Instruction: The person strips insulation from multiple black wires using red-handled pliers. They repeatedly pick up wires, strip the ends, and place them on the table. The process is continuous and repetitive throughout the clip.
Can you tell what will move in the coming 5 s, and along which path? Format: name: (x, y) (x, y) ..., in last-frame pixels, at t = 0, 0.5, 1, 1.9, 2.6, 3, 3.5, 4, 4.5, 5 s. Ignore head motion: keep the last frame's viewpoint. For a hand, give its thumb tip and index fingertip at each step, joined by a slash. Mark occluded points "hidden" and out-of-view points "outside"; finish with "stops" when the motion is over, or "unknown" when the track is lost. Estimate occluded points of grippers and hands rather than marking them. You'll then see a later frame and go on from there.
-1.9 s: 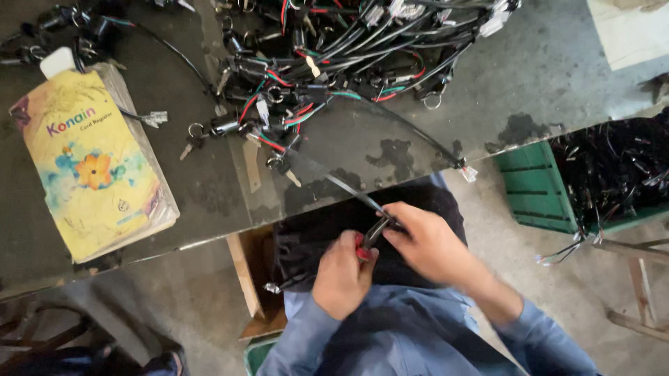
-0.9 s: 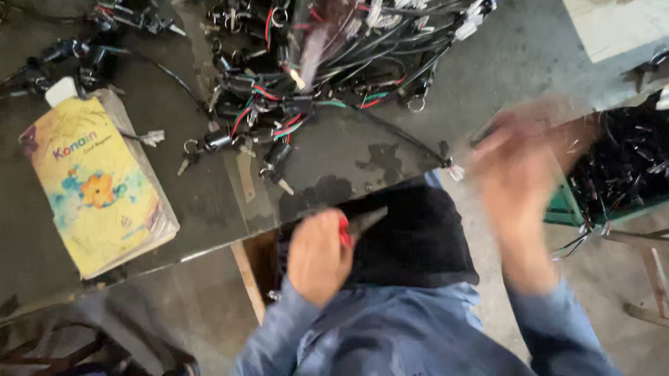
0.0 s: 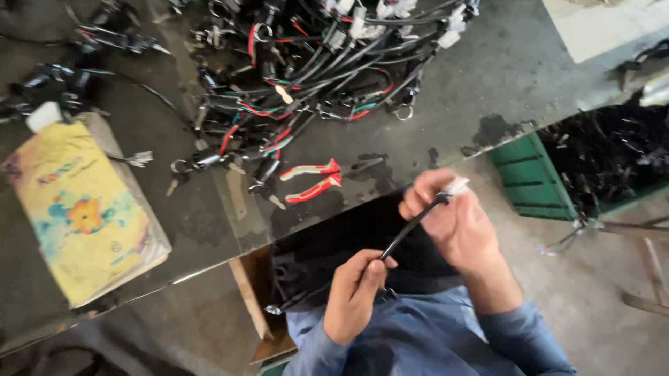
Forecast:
red-handled pliers: (328, 175) (328, 175) (328, 175) (328, 175) (328, 175) (324, 225) (357, 234) (355, 243) (357, 254) (343, 245)
key switch with black cable: (402, 234) (376, 221) (302, 208) (306, 211) (314, 219) (364, 158) (317, 180) (314, 177) (308, 235) (402, 150)
left hand: (386, 261)/(399, 263) (362, 244)/(370, 254) (332, 236)/(328, 215) (358, 253)/(346, 221) (378, 256)/(370, 228) (334, 237)/(328, 230) (370, 247)/(362, 233) (360, 252)/(349, 249) (366, 247)/(359, 230) (348, 246)/(338, 235)
right hand: (471, 194)/(432, 189) (407, 199)/(387, 186) (365, 259)/(363, 240) (367, 252)/(364, 233) (384, 256)/(372, 245) (390, 226)/(384, 205) (379, 242)/(365, 205) (379, 230)/(374, 209) (400, 287)/(387, 263) (440, 186)/(450, 168)

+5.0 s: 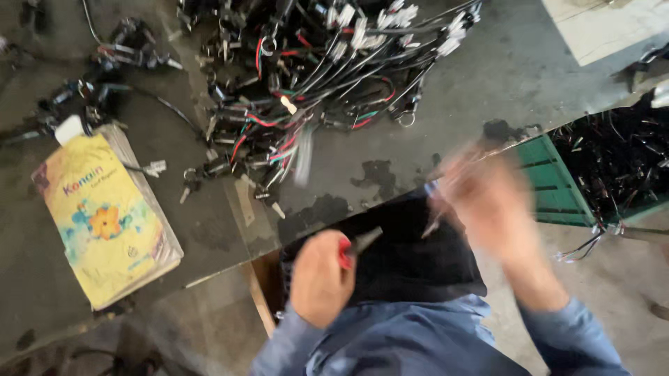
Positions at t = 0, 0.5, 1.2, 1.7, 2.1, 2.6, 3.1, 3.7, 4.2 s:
red-handled pliers: (348, 250) (309, 168) (309, 168) (309, 168) (309, 168) (309, 168) (309, 168) (325, 175) (371, 251)
key switch with black cable: hidden (383, 63) (400, 236) (269, 235) (335, 206) (333, 201) (309, 211) (364, 156) (321, 201)
left hand: (353, 251)/(343, 240) (409, 63)/(403, 68) (386, 256)/(387, 268) (293, 243)/(326, 257) (351, 250)/(334, 221) (357, 244)/(347, 228) (370, 276)/(374, 250) (336, 180)/(321, 171) (387, 258)/(378, 245)
right hand: (438, 190)/(449, 173) (404, 245)/(422, 216) (438, 191)/(426, 214) (367, 269)/(366, 252) (367, 256)/(362, 241) (362, 258)/(355, 237) (372, 265)/(378, 253) (387, 222)/(390, 198) (387, 258)/(375, 232)

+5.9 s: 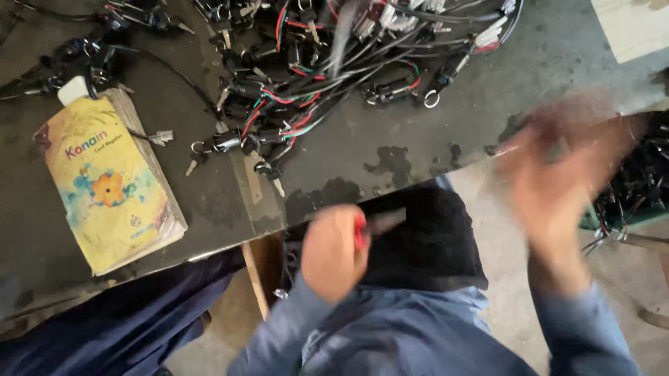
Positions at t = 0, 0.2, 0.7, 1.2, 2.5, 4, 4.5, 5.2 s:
red-handled pliers: (363, 231) (357, 161) (352, 138) (352, 138) (352, 138) (352, 138) (352, 138) (386, 244)
key switch with black cable: hidden hidden (346, 76) (411, 230) (314, 182) (308, 203) (324, 209) (341, 191)
left hand: (371, 237)/(362, 220) (350, 166)/(335, 138) (323, 102)/(332, 90) (381, 257)/(381, 247) (368, 237)/(357, 219) (373, 236)/(376, 228) (398, 247)/(391, 223) (395, 247)/(389, 232)
right hand: (496, 174)/(509, 150) (506, 178)/(543, 154) (410, 224)/(418, 204) (419, 210)/(408, 216) (377, 249)/(364, 250) (374, 245)/(381, 230) (410, 254)/(394, 246) (413, 249)/(399, 220)

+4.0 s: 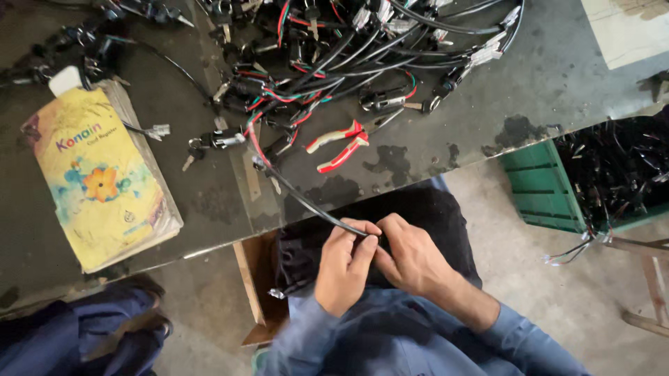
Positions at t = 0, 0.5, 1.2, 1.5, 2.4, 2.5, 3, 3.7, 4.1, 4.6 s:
red-handled pliers: (351, 138) (351, 138) (386, 247) (372, 247) (373, 244) (378, 251) (363, 251) (365, 172) stops
key switch with black cable: (308, 205) (325, 212) (342, 194) (361, 181) (326, 204) (324, 246) (397, 180) hidden hidden hidden
key switch with black cable: (408, 96) (408, 96) (408, 96) (408, 96) (408, 96) (408, 96) (408, 96) (404, 173) (358, 217) outside
left hand: (374, 239)/(377, 231) (399, 251)/(392, 227) (395, 250)/(390, 236) (380, 259)/(374, 243) (384, 243)/(378, 224) (381, 245)/(381, 226) (368, 249)/(360, 234) (397, 204)/(389, 179) (351, 265)/(348, 239) (143, 148)/(129, 132)
right hand: (374, 248)/(381, 233) (410, 258)/(394, 250) (414, 253)/(399, 223) (401, 238)/(398, 210) (395, 262)/(396, 239) (408, 284)/(404, 262) (430, 223)/(437, 197) (421, 203)/(404, 186) (360, 298)/(353, 270) (373, 251)/(371, 234)

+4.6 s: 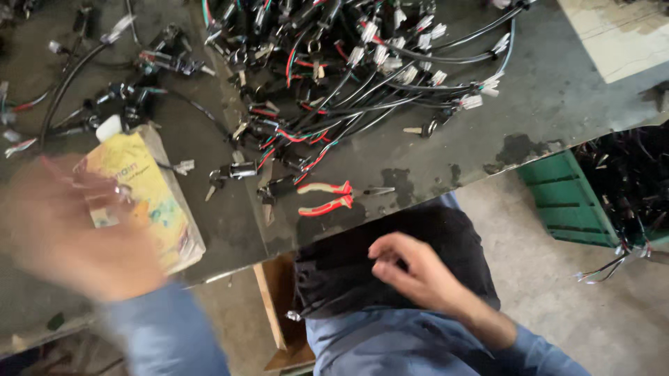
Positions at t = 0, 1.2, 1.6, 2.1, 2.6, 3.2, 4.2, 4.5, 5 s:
red-handled pliers: (338, 196) (338, 196) (338, 196) (338, 196) (338, 196) (338, 196) (338, 196) (339, 207) (368, 266)
key switch with black cable: (57, 99) (78, 88) (78, 88) (78, 88) (78, 88) (78, 88) (78, 88) (78, 88) hidden
key switch with black cable: (264, 157) (390, 245) (362, 230) (313, 222) (308, 237) (331, 254) (328, 209) (362, 186) (342, 207)
left hand: (170, 183)/(160, 171) (364, 284)/(368, 276) (353, 262)/(366, 272) (337, 245)/(342, 233) (359, 257)/(352, 245) (374, 267)/(376, 255) (333, 229)/(348, 202) (338, 226)/(331, 198) (387, 272)/(381, 261)
right hand: (376, 271)/(374, 256) (385, 230)/(381, 238) (389, 258)/(386, 236) (377, 268)/(374, 247) (372, 272)/(367, 258) (376, 273)/(382, 258) (377, 276)/(373, 252) (391, 256)/(392, 234) (398, 276)/(386, 247)

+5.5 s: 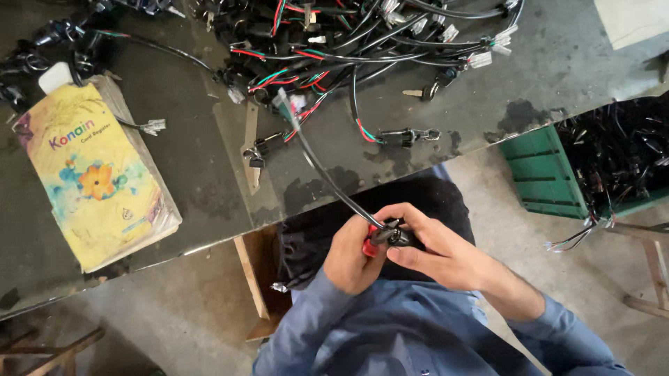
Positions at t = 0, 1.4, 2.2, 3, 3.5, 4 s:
red-handled pliers: (375, 239) (368, 238) (313, 156) stops
key switch with black cable: (329, 182) (318, 209) hidden hidden hidden hidden
key switch with black cable: (353, 94) (353, 94) (379, 87) (403, 217) (301, 240) (310, 214)
left hand: (382, 245)/(379, 227) (375, 239)/(368, 221) (318, 180)/(300, 153) (394, 251)/(390, 236) (302, 251)/(330, 252) (303, 232)/(331, 236)
right hand: (388, 250)/(376, 219) (391, 259)/(398, 241) (373, 121)/(376, 105) (441, 175)/(427, 188) (366, 252)/(366, 236) (369, 255)/(364, 235)

